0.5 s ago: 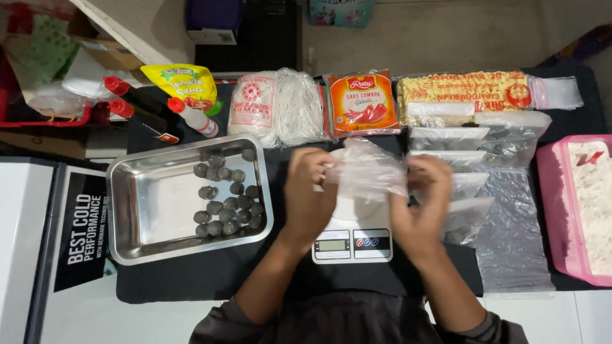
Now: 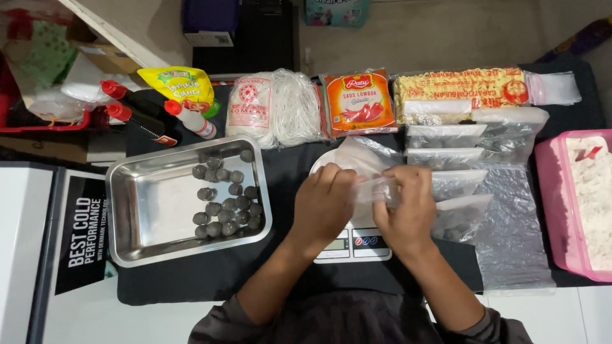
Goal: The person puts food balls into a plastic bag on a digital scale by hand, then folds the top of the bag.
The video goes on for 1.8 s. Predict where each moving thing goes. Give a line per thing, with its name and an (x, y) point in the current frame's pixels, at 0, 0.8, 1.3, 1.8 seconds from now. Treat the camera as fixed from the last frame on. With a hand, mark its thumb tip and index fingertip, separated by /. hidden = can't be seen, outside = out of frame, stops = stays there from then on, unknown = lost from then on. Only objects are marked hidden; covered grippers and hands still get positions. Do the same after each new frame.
clear empty plastic bag: (368, 175) (365, 169) (368, 157) (365, 172)
right hand: (390, 189)/(392, 174) (383, 181)/(409, 136) (372, 187)/(388, 184) (362, 209)/(354, 209)

